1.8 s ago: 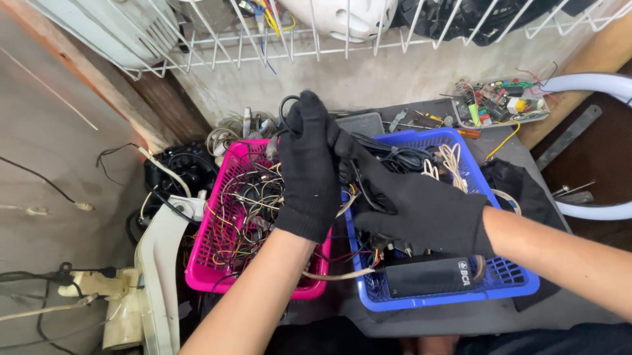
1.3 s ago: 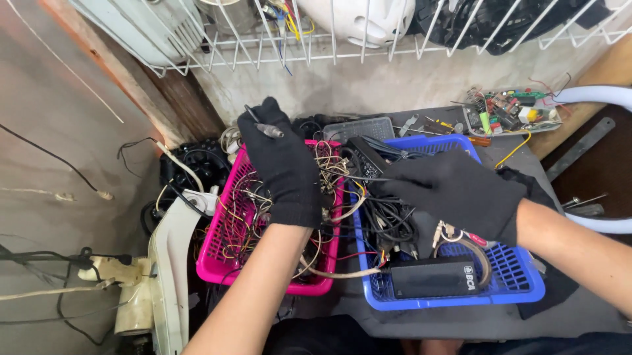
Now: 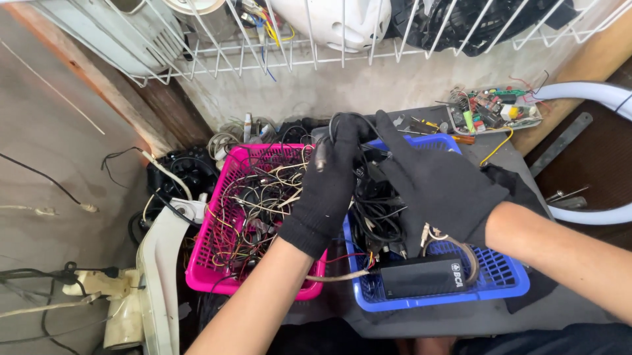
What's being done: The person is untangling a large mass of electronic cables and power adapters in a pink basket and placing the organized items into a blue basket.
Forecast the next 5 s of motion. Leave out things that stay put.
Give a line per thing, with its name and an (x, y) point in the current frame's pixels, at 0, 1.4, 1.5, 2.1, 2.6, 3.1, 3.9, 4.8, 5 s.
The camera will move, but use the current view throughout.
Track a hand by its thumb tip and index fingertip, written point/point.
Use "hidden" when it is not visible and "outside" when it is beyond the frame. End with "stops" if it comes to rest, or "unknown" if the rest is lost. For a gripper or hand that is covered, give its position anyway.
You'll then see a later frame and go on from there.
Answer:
black power adapter with cable: (351, 143) (360, 153) (360, 151) (321, 149) (370, 142) (339, 127) (315, 129) (354, 162) (359, 163)
left hand: (348, 122)/(371, 138) (391, 165)/(388, 133) (391, 161)/(386, 140) (264, 91)/(287, 111) (393, 130)/(379, 143) (333, 94)/(339, 110) (301, 94)/(300, 110) (329, 127)/(343, 103) (341, 140)/(345, 102)
right hand: (384, 168)/(378, 117) (376, 200)/(377, 207) (381, 203)/(374, 207) (377, 176)/(357, 150) (391, 146)/(383, 128) (345, 130)/(343, 121) (346, 179)/(351, 152) (409, 178)/(399, 158) (411, 197)/(403, 178)

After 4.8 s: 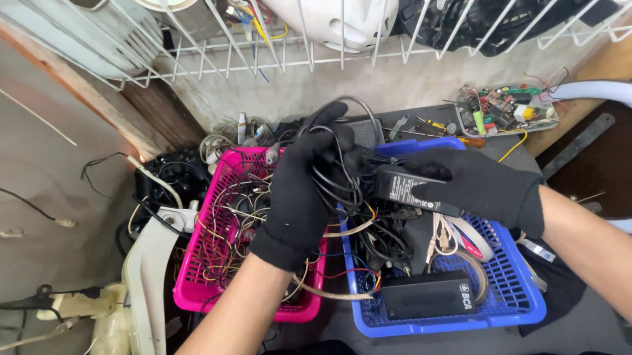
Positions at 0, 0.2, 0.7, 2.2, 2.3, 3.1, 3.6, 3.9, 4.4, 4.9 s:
black power adapter with cable: (355, 173) (362, 173) (356, 171) (331, 144) (342, 143) (348, 174) (347, 173) (361, 144) (330, 144) (296, 127)
left hand: (327, 139)/(344, 110) (341, 154)/(347, 110) (338, 166)/(336, 107) (342, 157)/(349, 96) (345, 167)/(361, 93) (285, 111)/(366, 128) (280, 109)/(345, 94) (384, 162)/(382, 113) (338, 125)/(344, 121) (326, 120)/(292, 87)
right hand: (416, 188)/(405, 164) (418, 208)/(409, 186) (379, 196)/(367, 168) (333, 173)/(341, 110) (346, 171)/(337, 146) (361, 188)/(384, 211) (358, 177)/(392, 216) (366, 176)/(381, 211) (357, 181)/(375, 218) (375, 184)/(391, 211)

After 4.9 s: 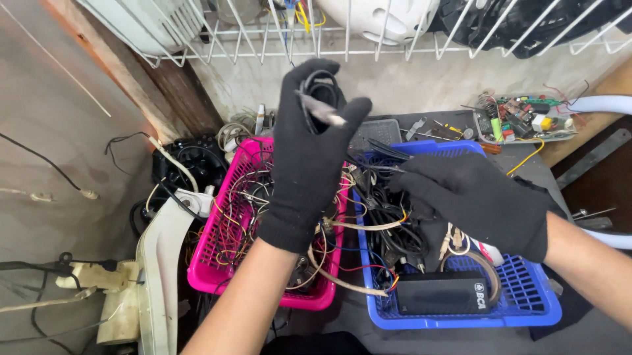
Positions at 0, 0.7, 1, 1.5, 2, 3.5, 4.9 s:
black power adapter with cable: (331, 113) (417, 160) (410, 165) (389, 161) (384, 142) (418, 155) (406, 188)
white tape roll with red label: (484, 248) (484, 248) (484, 248) (484, 248) (484, 248) (490, 227) (465, 209)
left hand: (364, 106)/(335, 72) (438, 144)/(425, 160) (441, 192)/(452, 160) (398, 147)/(412, 146) (396, 147)/(393, 119) (455, 155)/(433, 138) (430, 191)/(441, 173)
right hand: (401, 177)/(414, 205) (420, 174)/(421, 184) (418, 159)/(412, 154) (422, 158)/(415, 135) (431, 157)/(423, 141) (492, 225)/(477, 213) (498, 209)/(482, 191)

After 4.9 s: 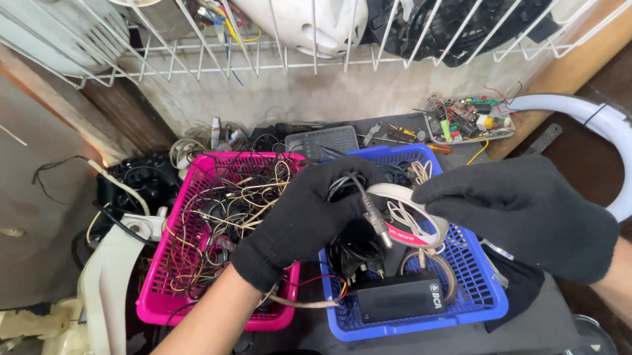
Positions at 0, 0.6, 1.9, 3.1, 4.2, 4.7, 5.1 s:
black power adapter with cable: (351, 197) (350, 190) (335, 185) (353, 200) (348, 192) (339, 185) (338, 177)
white tape roll with red label: (406, 215) (405, 208) (397, 182) (410, 198) (408, 181) (409, 173) (405, 182)
left hand: (374, 199)/(383, 180) (371, 189)/(388, 174) (342, 151)/(341, 160) (385, 207)/(393, 184) (368, 176)/(372, 169) (351, 157)/(349, 160) (325, 160)/(348, 146)
right hand: (438, 211)/(423, 195) (441, 186)/(417, 181) (425, 189)/(411, 192) (420, 198)/(407, 193) (401, 188)/(405, 190) (405, 193)/(406, 175) (399, 202)/(399, 187)

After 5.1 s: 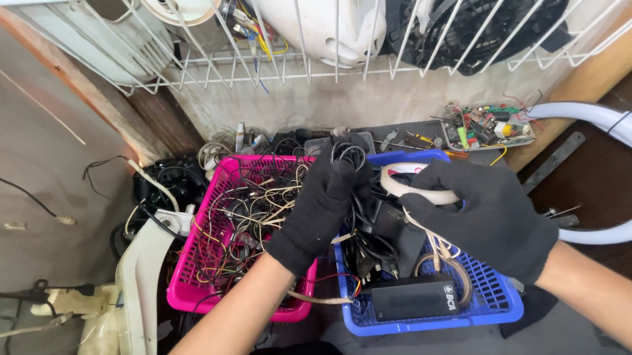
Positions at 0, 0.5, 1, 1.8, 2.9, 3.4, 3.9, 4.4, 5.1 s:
black power adapter with cable: (355, 177) (349, 181) (347, 180) (343, 180) (362, 181) (369, 182) (365, 189) (359, 184) (368, 189)
white tape roll with red label: (419, 183) (405, 179) (393, 176) (383, 169) (395, 177) (399, 183) (403, 171) (396, 191) (406, 188)
left hand: (344, 161)/(366, 149) (345, 139)/(361, 179) (347, 140)/(379, 136) (326, 150)/(367, 155) (344, 144)/(377, 175) (345, 144)/(377, 182) (343, 142)/(370, 181) (331, 135)/(360, 170) (343, 132)/(373, 185)
right hand: (413, 202)/(413, 188) (386, 203)/(383, 179) (376, 198)/(380, 178) (362, 177)/(369, 175) (366, 198)/(375, 176) (369, 202)/(380, 187) (377, 190)/(382, 162) (370, 194)/(381, 188) (386, 194)/(377, 188)

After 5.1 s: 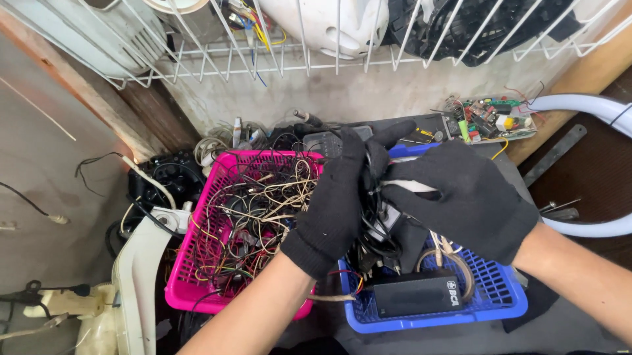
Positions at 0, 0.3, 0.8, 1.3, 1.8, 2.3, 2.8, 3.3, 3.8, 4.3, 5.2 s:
black power adapter with cable: (371, 187) (375, 187) (379, 189) (377, 190) (377, 191) (403, 186) (407, 181) (394, 173) (407, 171) (417, 171) (418, 186)
white tape roll with red label: (410, 186) (415, 188) (417, 181) (414, 190) (407, 191) (425, 195) (427, 193) (430, 198) (434, 196) hidden hidden
left hand: (346, 128)/(377, 183) (351, 127)/(375, 183) (354, 129)/(382, 181) (342, 129)/(404, 117) (350, 131)/(389, 169) (380, 138)/(427, 160) (434, 151)/(443, 155) (402, 134)/(430, 128) (396, 136)/(420, 119) (409, 146)/(425, 135) (404, 177)/(411, 162)
right hand: (390, 193)/(380, 186) (391, 193)/(385, 186) (390, 192)/(394, 176) (384, 192)/(385, 186) (382, 186)/(383, 187) (406, 186)/(404, 197) (412, 193)/(407, 191) (404, 206)/(409, 164) (407, 199)/(413, 193) (404, 196)/(395, 160) (415, 182)/(401, 142)

